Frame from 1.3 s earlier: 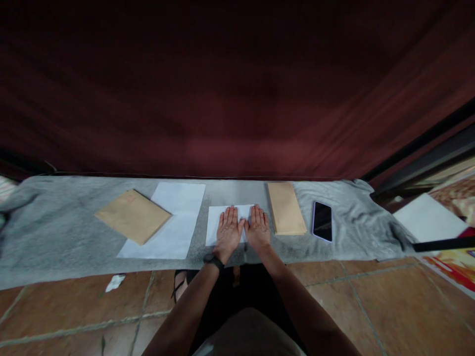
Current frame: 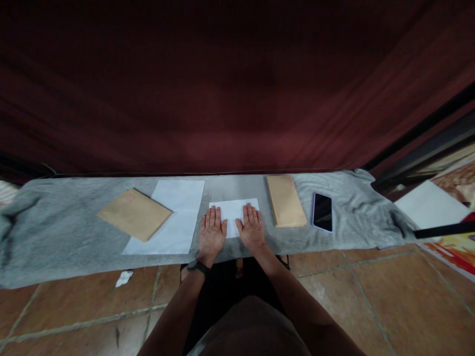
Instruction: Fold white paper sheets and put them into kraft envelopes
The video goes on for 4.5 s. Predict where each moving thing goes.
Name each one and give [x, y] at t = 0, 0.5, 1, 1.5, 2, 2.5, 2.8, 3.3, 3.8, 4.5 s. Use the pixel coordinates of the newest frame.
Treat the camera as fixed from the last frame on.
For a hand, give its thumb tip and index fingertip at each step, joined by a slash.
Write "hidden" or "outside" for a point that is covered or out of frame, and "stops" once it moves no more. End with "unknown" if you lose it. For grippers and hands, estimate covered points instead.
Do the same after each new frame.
left hand: [224, 222]/[218, 209] [226, 222]/[217, 209] [234, 238]/[228, 223] [226, 234]/[221, 218] [231, 218]/[231, 205] [225, 217]/[217, 205] [222, 220]/[214, 208] [230, 240]/[225, 224] [224, 244]/[214, 228] [231, 222]/[232, 208]
right hand: [238, 221]/[245, 207] [249, 223]/[257, 210] [249, 224]/[257, 210] [247, 222]/[254, 208] [233, 215]/[235, 204] [245, 213]/[253, 201] [249, 214]/[256, 202] [237, 244]/[242, 225] [250, 245]/[257, 227] [235, 222]/[234, 210]

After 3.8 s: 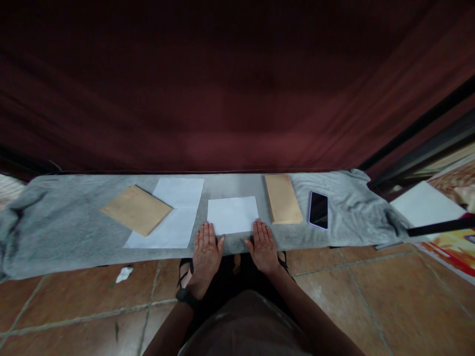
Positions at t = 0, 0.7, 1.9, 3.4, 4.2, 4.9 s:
left hand: [222, 239]/[213, 223] [230, 218]/[231, 206] [238, 235]/[232, 218] [229, 236]/[233, 240] [235, 225]/[237, 213] [230, 215]/[230, 202]
right hand: [247, 240]/[254, 223] [233, 219]/[233, 207] [259, 217]/[258, 215] [255, 222]/[254, 220] [243, 221]/[240, 211] [234, 214]/[237, 202]

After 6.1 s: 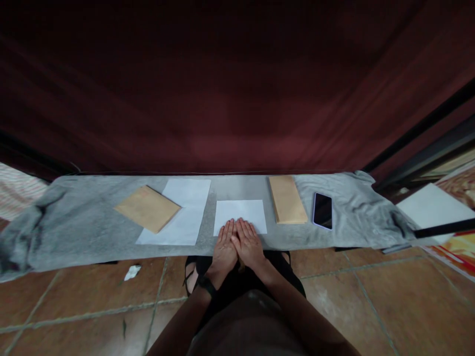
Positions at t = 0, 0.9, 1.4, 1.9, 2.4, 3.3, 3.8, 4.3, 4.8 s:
left hand: [235, 242]/[238, 224] [240, 236]/[238, 221] [239, 231]/[239, 217] [241, 216]/[239, 206] [240, 214]/[236, 203] [231, 214]/[223, 203] [242, 229]/[238, 214] [239, 238]/[236, 221] [238, 239]/[238, 222]
right hand: [234, 237]/[235, 221] [255, 243]/[262, 225] [244, 230]/[246, 216] [243, 219]/[241, 209] [243, 214]/[243, 203] [248, 212]/[258, 201] [249, 213]/[259, 202] [248, 215]/[254, 203] [240, 236]/[243, 221]

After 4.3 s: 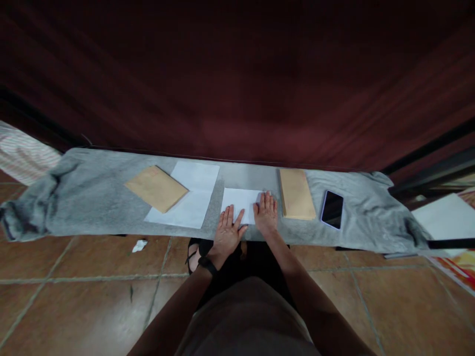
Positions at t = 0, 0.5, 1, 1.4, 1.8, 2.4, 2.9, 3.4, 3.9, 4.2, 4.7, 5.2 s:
left hand: [244, 227]/[242, 211] [242, 228]/[244, 211] [243, 227]/[243, 210] [247, 219]/[244, 204] [249, 206]/[245, 193] [244, 205]/[240, 192] [242, 218]/[241, 204] [228, 214]/[225, 203] [225, 217]/[226, 205] [225, 218]/[228, 205] [244, 220]/[243, 206] [238, 222]/[232, 207]
right hand: [254, 205]/[262, 195] [244, 225]/[249, 211] [254, 228]/[263, 213] [257, 229]/[266, 213] [257, 228]/[266, 213] [256, 222]/[261, 208] [255, 223]/[257, 210] [258, 222]/[262, 209] [260, 222]/[263, 210] [251, 225]/[251, 212] [249, 228]/[245, 215] [251, 223]/[250, 211]

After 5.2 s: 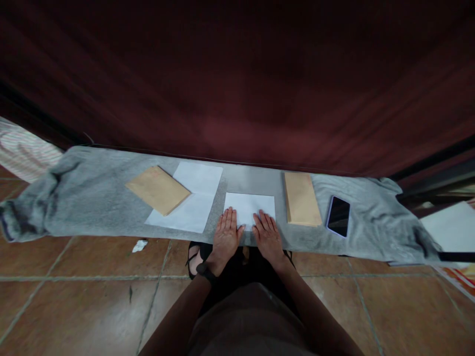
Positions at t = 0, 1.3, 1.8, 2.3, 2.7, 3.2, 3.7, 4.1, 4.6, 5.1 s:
left hand: [242, 227]/[236, 212] [248, 207]/[247, 194] [243, 207]/[237, 195] [237, 211]/[231, 197] [248, 231]/[249, 215] [248, 242]/[247, 221] [246, 244]/[249, 224] [243, 243]/[242, 223] [234, 239]/[229, 219] [249, 216]/[252, 203]
right hand: [255, 229]/[254, 215] [253, 207]/[254, 196] [257, 206]/[262, 194] [261, 210]/[267, 198] [253, 228]/[253, 215] [259, 233]/[265, 217] [253, 237]/[255, 220] [257, 240]/[261, 222] [265, 239]/[270, 222] [253, 216]/[252, 205]

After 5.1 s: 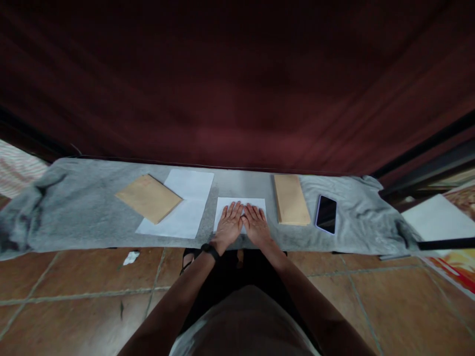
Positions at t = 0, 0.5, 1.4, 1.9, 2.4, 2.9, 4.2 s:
left hand: [241, 219]/[243, 206] [235, 215]/[233, 201] [224, 222]/[220, 207] [236, 240]/[235, 224] [234, 244]/[229, 226] [243, 246]/[244, 230] [228, 228]/[240, 214]
right hand: [244, 219]/[243, 209] [247, 213]/[251, 201] [258, 217]/[264, 205] [243, 243]/[245, 226] [258, 240]/[261, 225] [263, 226]/[265, 221] [255, 235]/[257, 237]

